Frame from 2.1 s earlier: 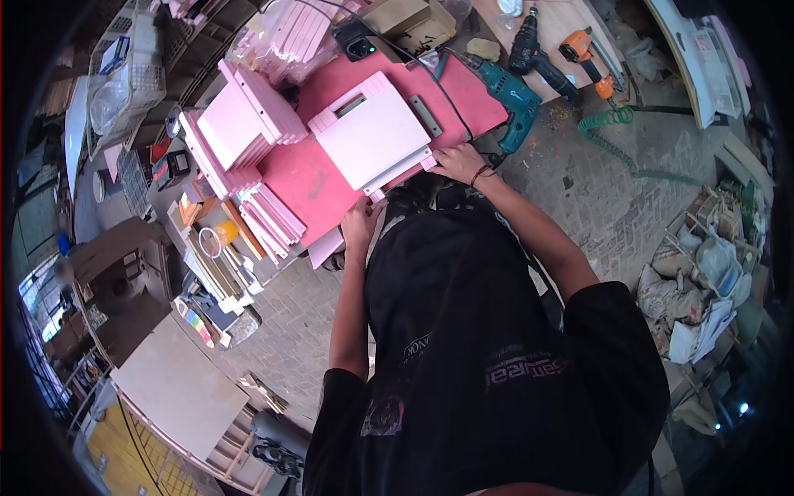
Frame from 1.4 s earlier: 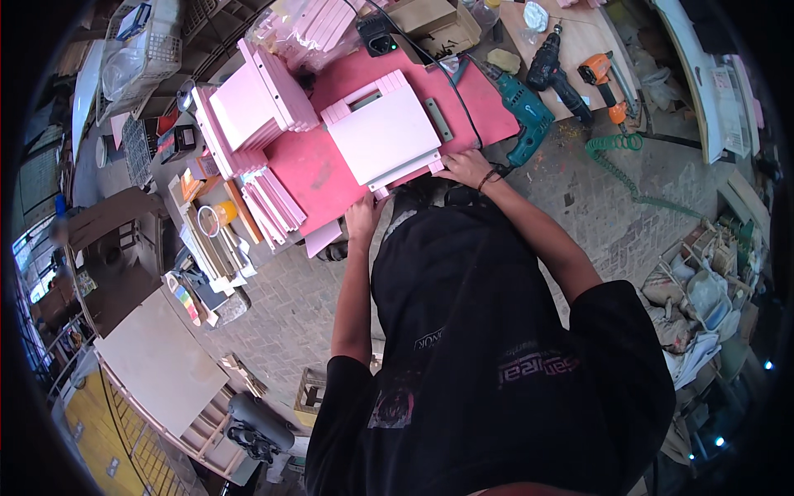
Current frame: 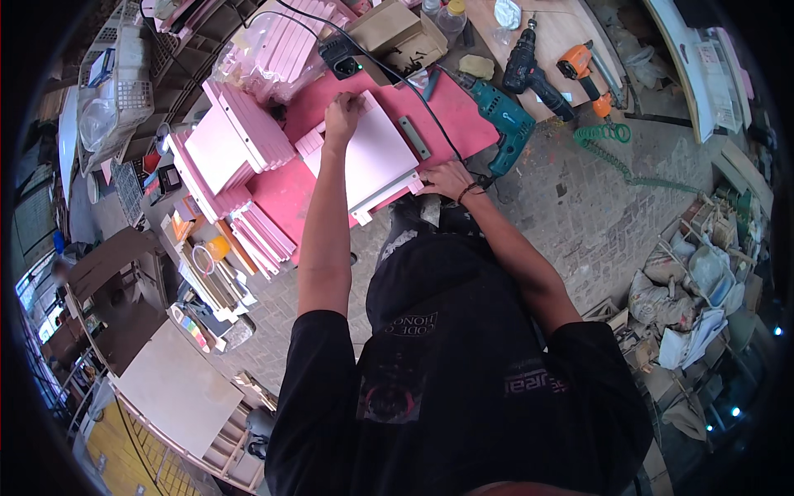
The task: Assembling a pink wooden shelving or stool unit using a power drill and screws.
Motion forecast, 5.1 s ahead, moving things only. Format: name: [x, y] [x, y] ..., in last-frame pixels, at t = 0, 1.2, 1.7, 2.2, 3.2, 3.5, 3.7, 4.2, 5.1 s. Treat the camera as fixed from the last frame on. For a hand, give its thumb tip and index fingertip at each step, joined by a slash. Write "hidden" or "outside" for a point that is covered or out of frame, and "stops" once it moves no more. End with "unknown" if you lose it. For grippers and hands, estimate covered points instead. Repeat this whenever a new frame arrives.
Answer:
left hand: [364, 95]/[358, 96] [364, 94]/[359, 95] [363, 95]/[360, 95] [361, 92]/[360, 94] [386, 216]/[355, 202] [384, 212]/[366, 199] [385, 213]/[370, 200] [384, 215]/[367, 200] [363, 210]/[356, 209]
right hand: [418, 193]/[424, 177] [419, 192]/[423, 175] [418, 194]/[423, 178] [420, 190]/[425, 174] [432, 184]/[442, 170] [447, 178]/[455, 166] [454, 176]/[463, 165] [442, 180]/[456, 168] [419, 180]/[429, 165]

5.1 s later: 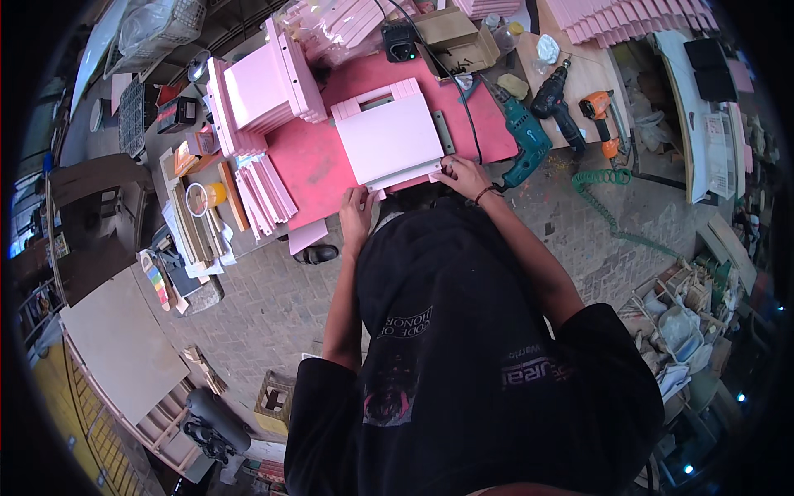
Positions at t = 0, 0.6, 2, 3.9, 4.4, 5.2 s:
teal corded power drill: [525, 131] [525, 131] [523, 130] [497, 199] [463, 201] [452, 186]
left hand: [374, 193]/[366, 190] [376, 192]/[367, 188] [389, 186]/[360, 186] [396, 184]/[369, 184] [401, 185]/[373, 185] [405, 187]/[376, 187]
right hand: [435, 176]/[446, 165] [442, 172]/[447, 168] [532, 146]/[529, 148] [506, 227]/[518, 195] [486, 230]/[485, 182] [472, 214]/[481, 168]

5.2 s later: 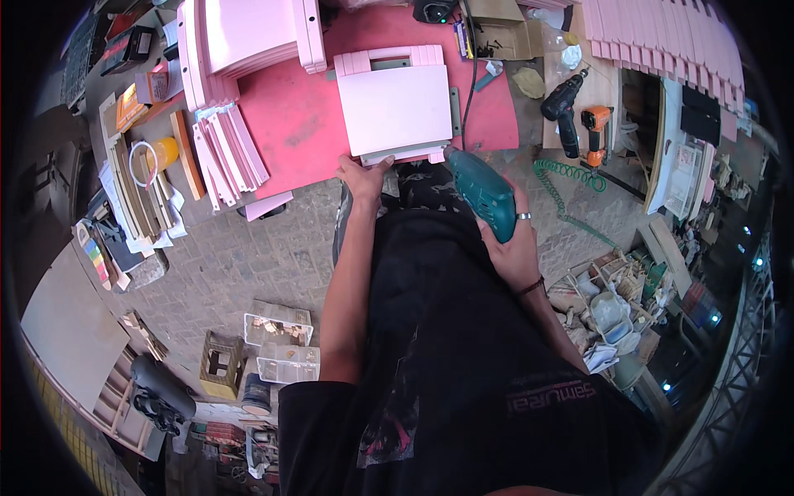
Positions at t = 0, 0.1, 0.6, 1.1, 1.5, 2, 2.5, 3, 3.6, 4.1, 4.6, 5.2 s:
teal corded power drill: [483, 191] [482, 191] [481, 184] [487, 190] [465, 212] [413, 214] [408, 208] [394, 208] [387, 208] [494, 204] [527, 148] [519, 130]
left hand: [392, 158]/[357, 152] [393, 159]/[358, 153] [397, 164]/[360, 156] [396, 158]/[360, 151] [398, 156]/[363, 159] [400, 153]/[370, 157] [394, 151]/[371, 156] [396, 149]/[375, 158] [402, 149]/[378, 157] [400, 149]/[365, 155] [373, 153]/[348, 157] [366, 153]/[336, 162]
right hand: [489, 218]/[510, 175] [489, 218]/[509, 175] [490, 216]/[508, 172] [502, 218]/[519, 169] [488, 243]/[505, 191] [444, 233]/[448, 182] [437, 229]/[440, 180] [431, 228]/[430, 179] [426, 227]/[424, 178] [515, 232]/[530, 196] [543, 160]/[519, 154] [535, 138]/[533, 129]

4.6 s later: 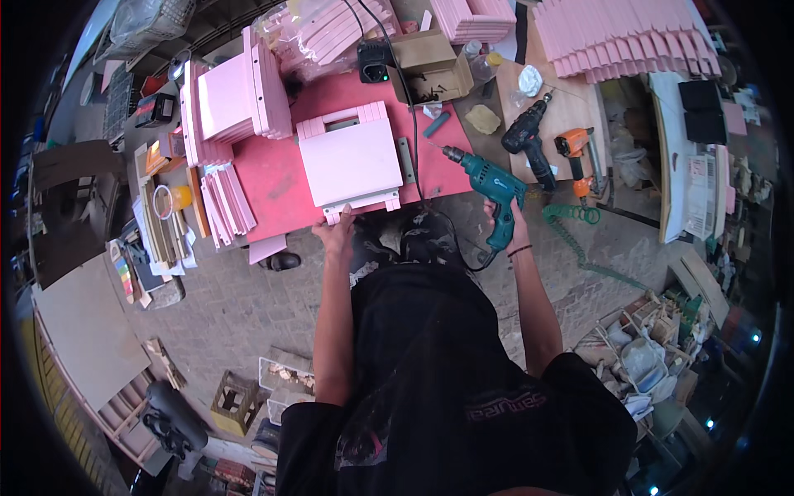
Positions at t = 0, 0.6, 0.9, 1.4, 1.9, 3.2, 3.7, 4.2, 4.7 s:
teal corded power drill: [495, 186] [486, 170] [484, 164] stops
small black screw: hidden hidden hidden hidden hidden [410, 193] [423, 206] [399, 200] [400, 200]
right hand: [517, 196]/[494, 195] [507, 176]/[508, 168] [502, 173]/[507, 166] [502, 172]/[513, 165] [491, 155]/[504, 148] [414, 196]/[418, 191] [423, 211]/[429, 209] [401, 207]/[405, 203] [401, 205]/[403, 201]

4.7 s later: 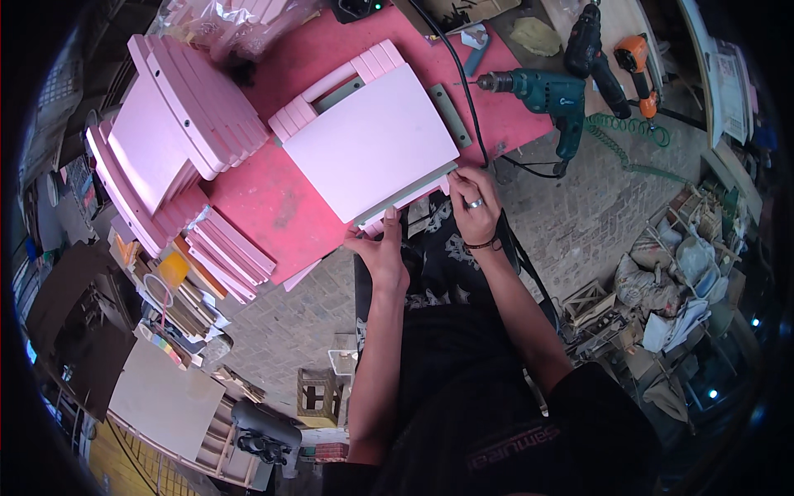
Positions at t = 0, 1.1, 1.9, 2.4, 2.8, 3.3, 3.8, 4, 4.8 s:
black cordless drill: [586, 50] [586, 50] [586, 50] [586, 50] [586, 50] [586, 50] [579, 46] [579, 39] [615, 49]
small black screw: hidden hidden [382, 213] [375, 210] [375, 207] [373, 205] [360, 217] stops
left hand: [390, 210]/[365, 216] [411, 189]/[378, 201] [404, 187]/[373, 194] [398, 185]/[374, 192] [399, 186]/[374, 195] [402, 187]/[371, 197] [381, 198]/[356, 207] [380, 192]/[352, 203] [389, 184]/[352, 207]
right hand: [454, 177]/[458, 173] [282, 66]/[273, 64] [395, 201]/[394, 192] [386, 201]/[391, 193] [384, 198]/[394, 192] [380, 198]/[407, 198] [601, 102]/[612, 90] [584, 77]/[597, 50] [604, 76]/[618, 40]

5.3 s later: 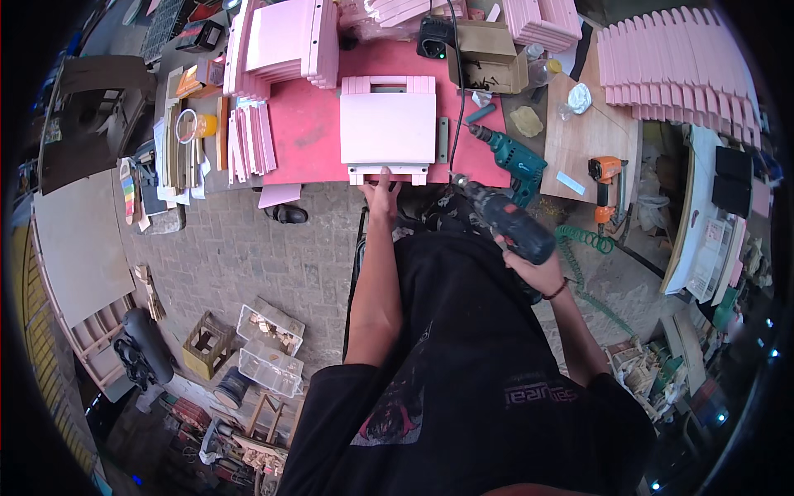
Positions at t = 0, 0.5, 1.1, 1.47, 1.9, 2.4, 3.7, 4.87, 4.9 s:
black cordless drill: [511, 223] [479, 208] [501, 207] [564, 173] [572, 138] [564, 144] stops
left hand: [385, 169]/[362, 173] [392, 169]/[363, 169] [390, 171]/[361, 172] [385, 171]/[363, 168] [387, 184]/[384, 188] [421, 184]/[426, 186] stops
right hand: [511, 250]/[509, 224] [484, 236]/[480, 221] [502, 236]/[504, 212] [549, 198]/[567, 173] [562, 155]/[590, 130] [463, 115]/[459, 106] [413, 83]/[425, 78] [416, 83]/[422, 72] [417, 84]/[423, 72]

